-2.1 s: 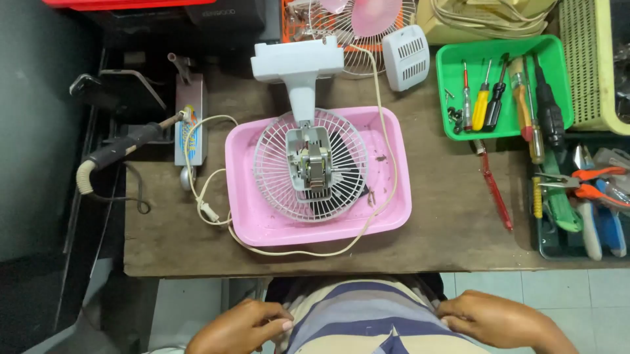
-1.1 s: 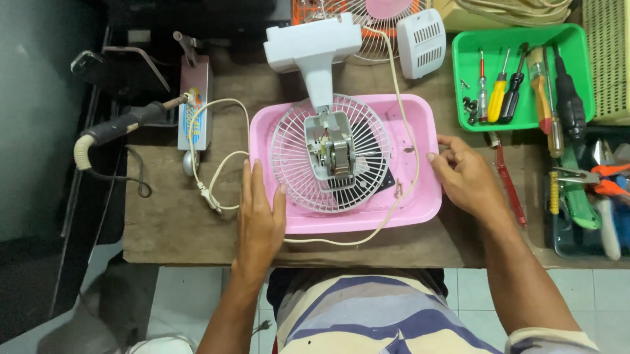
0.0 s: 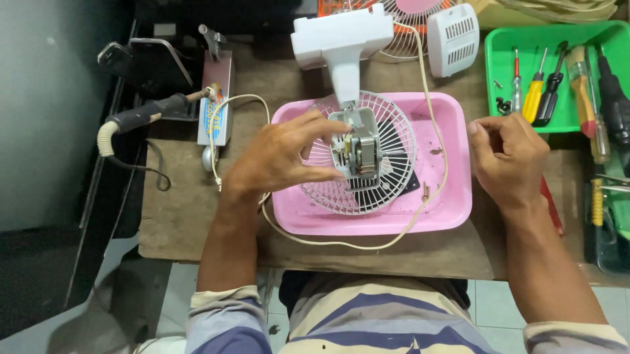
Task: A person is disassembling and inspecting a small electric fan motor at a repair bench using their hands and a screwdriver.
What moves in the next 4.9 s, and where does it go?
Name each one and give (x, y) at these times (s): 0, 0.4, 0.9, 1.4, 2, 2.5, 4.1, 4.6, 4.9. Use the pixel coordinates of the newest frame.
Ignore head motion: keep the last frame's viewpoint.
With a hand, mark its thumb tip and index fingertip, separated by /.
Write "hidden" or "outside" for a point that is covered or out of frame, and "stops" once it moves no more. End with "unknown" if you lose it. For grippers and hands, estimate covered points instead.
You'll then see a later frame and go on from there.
left hand: (343, 180)/(349, 128) (363, 186)/(367, 130) (375, 175)/(357, 132) (372, 179)/(353, 134) (363, 194)/(358, 123) (363, 180)/(354, 128) (364, 182)/(355, 129) (364, 175)/(357, 129) (363, 174)/(354, 127)
right hand: (475, 123)/(478, 128) (474, 122)/(477, 128) (474, 124)/(477, 131) (470, 125)/(473, 130) (468, 121)/(470, 129) (394, 155)/(395, 150) (391, 153)/(403, 153) (387, 152)/(392, 149) (426, 175)/(426, 158)

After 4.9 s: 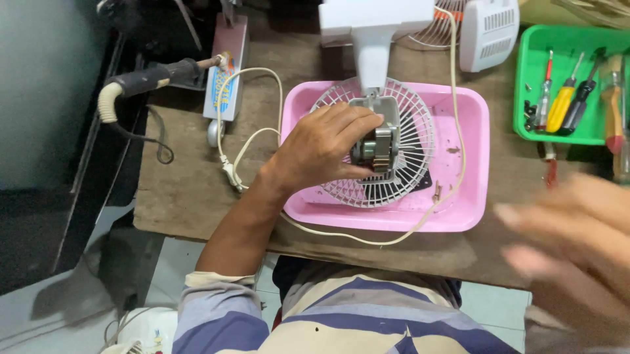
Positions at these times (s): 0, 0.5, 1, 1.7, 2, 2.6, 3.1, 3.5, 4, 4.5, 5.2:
left hand: (380, 171)/(378, 121) (375, 175)/(379, 122) (376, 175)/(382, 123) (362, 179)/(376, 124) (372, 181)/(373, 126) (371, 180)/(378, 126) (364, 163)/(378, 131) (365, 154)/(373, 130) (369, 159)/(376, 129) stops

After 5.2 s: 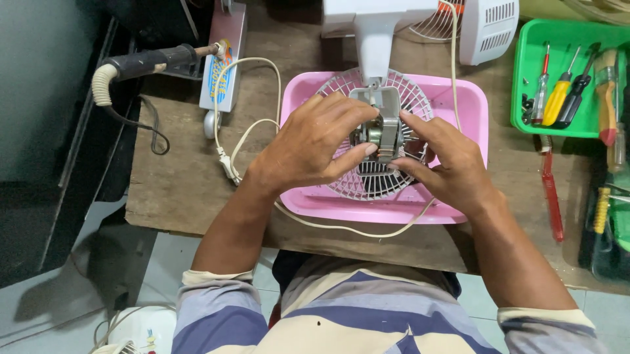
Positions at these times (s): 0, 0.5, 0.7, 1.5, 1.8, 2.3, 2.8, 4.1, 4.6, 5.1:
left hand: (373, 146)/(380, 116) (374, 147)/(374, 128) (373, 147)/(373, 129) (367, 150)/(369, 131) (370, 148)/(370, 130) (369, 147)/(370, 129) (368, 147)/(371, 129) (352, 160)/(368, 118) (363, 168)/(367, 115) (371, 171)/(367, 120)
right hand: (392, 161)/(402, 112) (391, 160)/(402, 111) (392, 161)/(403, 111) (391, 161)/(400, 112) (392, 161)/(400, 112) (392, 160)/(400, 113) (393, 161)/(400, 114) (406, 144)/(400, 131) (408, 142)/(401, 129) (399, 166)/(409, 117)

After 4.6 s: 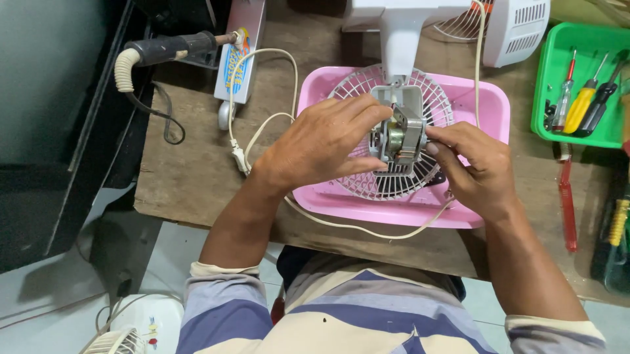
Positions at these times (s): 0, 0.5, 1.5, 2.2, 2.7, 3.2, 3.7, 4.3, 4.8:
left hand: (381, 168)/(391, 114) (389, 171)/(390, 120) (389, 173)/(404, 115) (392, 170)/(400, 117) (399, 167)/(402, 115) (394, 164)/(412, 115) (394, 163)/(411, 115) stops
right hand: (429, 144)/(422, 130) (416, 168)/(431, 118) (417, 169)/(432, 116) (413, 168)/(426, 115) (415, 167)/(429, 114) (414, 170)/(424, 114) (414, 167)/(423, 116) stops

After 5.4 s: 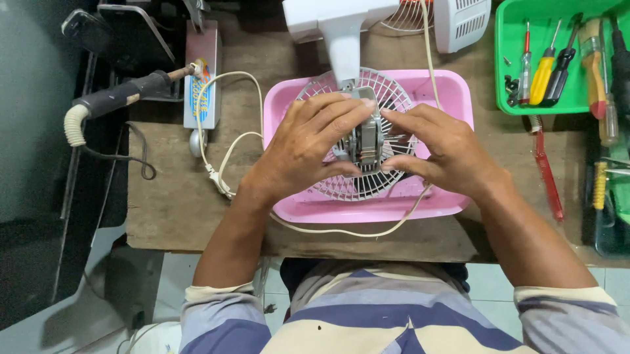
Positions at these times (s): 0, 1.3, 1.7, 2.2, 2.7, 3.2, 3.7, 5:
left hand: (365, 178)/(370, 107) (381, 159)/(360, 105) (379, 161)/(369, 101) (381, 169)/(369, 87) (380, 172)/(370, 87) (378, 172)/(370, 89) (359, 181)/(358, 94) (386, 166)/(380, 112)
right hand: (385, 170)/(384, 114) (397, 140)/(402, 133) (397, 136)/(396, 132) (394, 139)/(394, 130) (395, 138)/(395, 132) (397, 138)/(396, 131) (387, 164)/(390, 115) (399, 140)/(396, 130)

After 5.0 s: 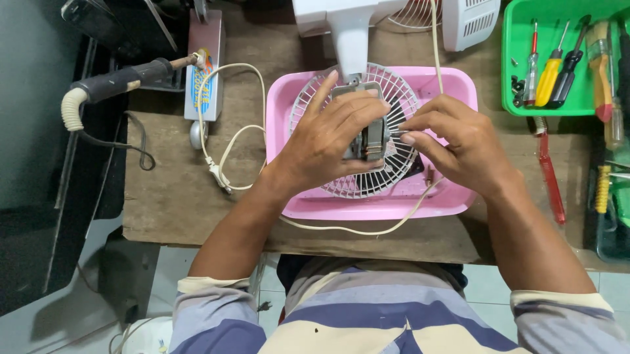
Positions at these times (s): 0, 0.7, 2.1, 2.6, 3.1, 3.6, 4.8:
left hand: (391, 163)/(387, 108) (390, 158)/(386, 113) (388, 158)/(384, 113) (380, 180)/(373, 91) (375, 167)/(367, 104) stops
right hand: (405, 137)/(402, 127) (402, 139)/(407, 130) (400, 141)/(402, 130) (388, 170)/(394, 108) (385, 163)/(387, 107) (386, 159)/(391, 106) (382, 160)/(387, 108)

